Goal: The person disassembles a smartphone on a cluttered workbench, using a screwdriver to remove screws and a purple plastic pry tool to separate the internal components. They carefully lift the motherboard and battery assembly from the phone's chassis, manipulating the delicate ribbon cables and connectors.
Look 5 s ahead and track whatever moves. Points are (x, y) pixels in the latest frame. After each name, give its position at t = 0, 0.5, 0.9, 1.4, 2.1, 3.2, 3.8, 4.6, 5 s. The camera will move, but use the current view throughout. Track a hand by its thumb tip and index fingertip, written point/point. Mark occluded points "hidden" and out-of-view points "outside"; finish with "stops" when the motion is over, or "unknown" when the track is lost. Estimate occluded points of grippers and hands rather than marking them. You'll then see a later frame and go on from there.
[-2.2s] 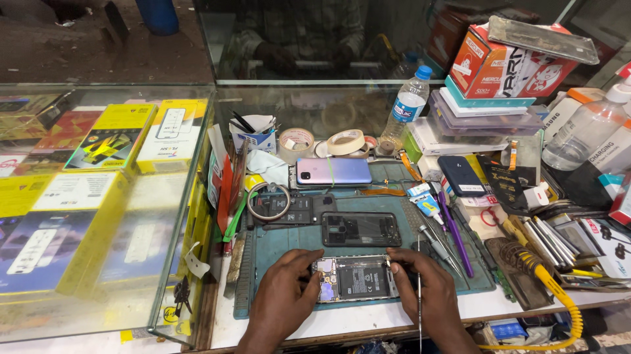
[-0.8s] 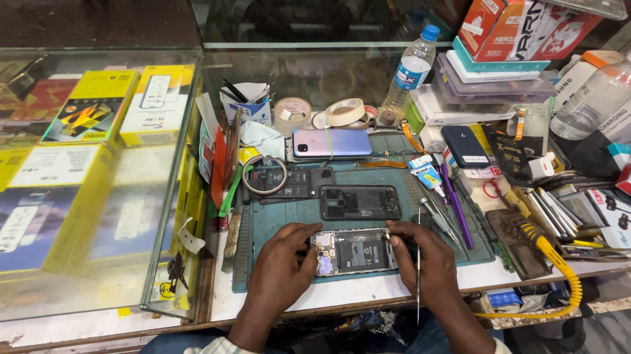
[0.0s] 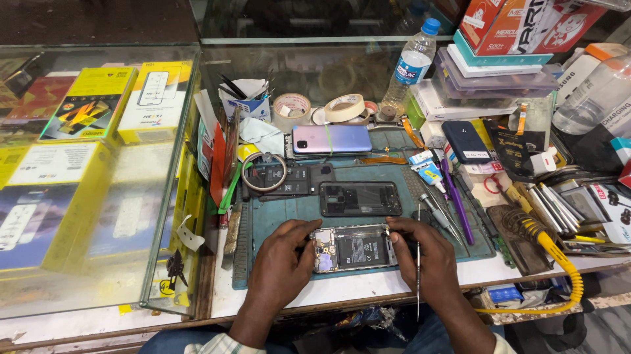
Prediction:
thin metal pry tool: (418, 271) (417, 273) (418, 272) (419, 271) (437, 281) (394, 268) (384, 274) (384, 278) (384, 285)
right hand: (394, 235)/(394, 225) (394, 237)/(392, 226) (394, 237)/(392, 226) (397, 235)/(394, 226) (420, 237)/(408, 221) (346, 263)/(344, 252) (342, 264)/(339, 254) (342, 263)/(339, 253) (346, 267)/(344, 257)

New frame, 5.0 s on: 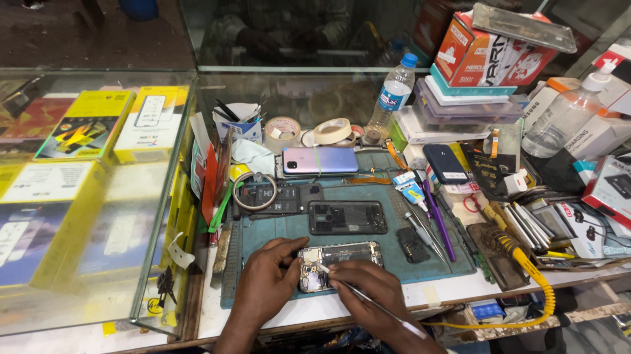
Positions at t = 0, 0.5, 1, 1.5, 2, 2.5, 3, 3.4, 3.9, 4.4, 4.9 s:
thin metal pry tool: (372, 302) (425, 283) (405, 272) (403, 282) (403, 293) (423, 291) (428, 286) (427, 287) (424, 293) (418, 287) (400, 282)
left hand: (299, 263)/(305, 240) (300, 268)/(303, 240) (304, 265)/(306, 239) (306, 271)/(306, 241) stops
right hand: (335, 284)/(333, 274) (393, 260)/(390, 251) (389, 259)/(388, 252) (384, 267)/(383, 258) (383, 272)/(382, 263) (396, 260)/(396, 248) (395, 265)/(393, 259) (393, 267)/(391, 261) (389, 271)/(387, 262) (394, 255)/(389, 243) (372, 262)/(373, 247)

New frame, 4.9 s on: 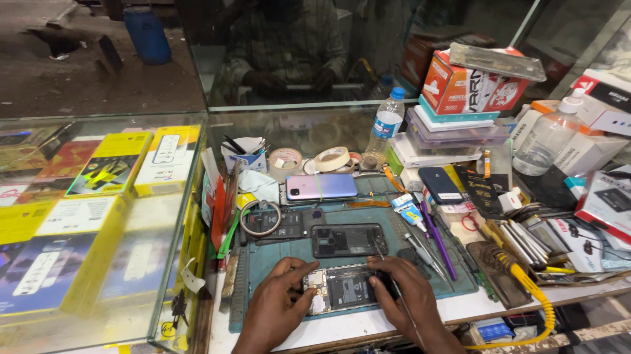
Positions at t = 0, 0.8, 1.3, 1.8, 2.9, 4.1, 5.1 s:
opened smartphone with exposed battery: (343, 288) (345, 288) (345, 289) (345, 288) (367, 287) (372, 287) (365, 286)
thin metal pry tool: (401, 299) (404, 299) (405, 304) (408, 300) (407, 300) (415, 296) (444, 284)
left hand: (313, 291)/(318, 262) (314, 290)/(319, 262) (314, 293)/(327, 267) (328, 288)/(333, 268) (360, 299)/(368, 264) (367, 303)/(371, 265) (369, 294)/(361, 262)
right hand: (374, 280)/(374, 265) (376, 279)/(374, 268) (375, 281)/(373, 269) (381, 280)/(377, 264) (392, 277)/(381, 257) (385, 268)/(379, 256) (403, 269)/(395, 262)

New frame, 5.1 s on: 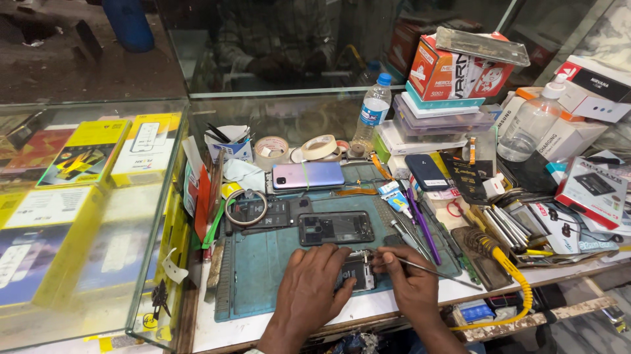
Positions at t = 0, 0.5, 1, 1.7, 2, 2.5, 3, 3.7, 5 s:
opened smartphone with exposed battery: (350, 273) (348, 275) (338, 275) (341, 275) (344, 277) (345, 275) (362, 273) stops
thin metal pry tool: (427, 269) (396, 280) (399, 279) (400, 278) (403, 281) (403, 281) (403, 280) (436, 268) (427, 271)
left hand: (353, 281)/(345, 250) (354, 282)/(348, 251) (331, 259)/(330, 260) (330, 260)/(329, 259) (331, 260)/(329, 259) (334, 262)/(329, 260) (356, 255)/(343, 256) (367, 256)/(345, 259) (364, 255)/(345, 255)
right hand: (387, 256)/(380, 249) (365, 253)/(362, 242) (364, 254)/(362, 246) (369, 251)/(363, 249) (370, 253)/(363, 244) (369, 254)/(362, 244) (372, 251)/(359, 241) (402, 256)/(391, 246) (385, 260)/(376, 257)

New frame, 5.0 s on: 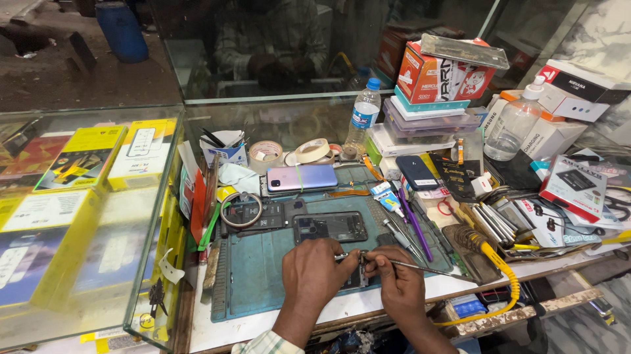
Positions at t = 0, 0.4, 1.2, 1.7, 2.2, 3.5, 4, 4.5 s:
opened smartphone with exposed battery: (355, 274) (355, 274) (350, 275) (334, 276) (323, 275) stops
thin metal pry tool: (418, 267) (418, 269) (415, 269) (388, 287) (380, 287) (395, 286) (419, 279) (391, 292)
left hand: (357, 254)/(338, 254) (354, 254)/(338, 256) (349, 248)/(334, 264) (336, 239)/(331, 232) (290, 261)/(294, 243) (298, 305)/(291, 251) (296, 307)/(287, 256) (297, 310)/(284, 257)
right hand: (378, 258)/(368, 256) (382, 259)/(371, 257) (382, 260)/(370, 257) (360, 259)/(355, 243) (356, 261)/(350, 247) (371, 254)/(362, 240) (395, 252)/(387, 236) (363, 267)/(353, 255)

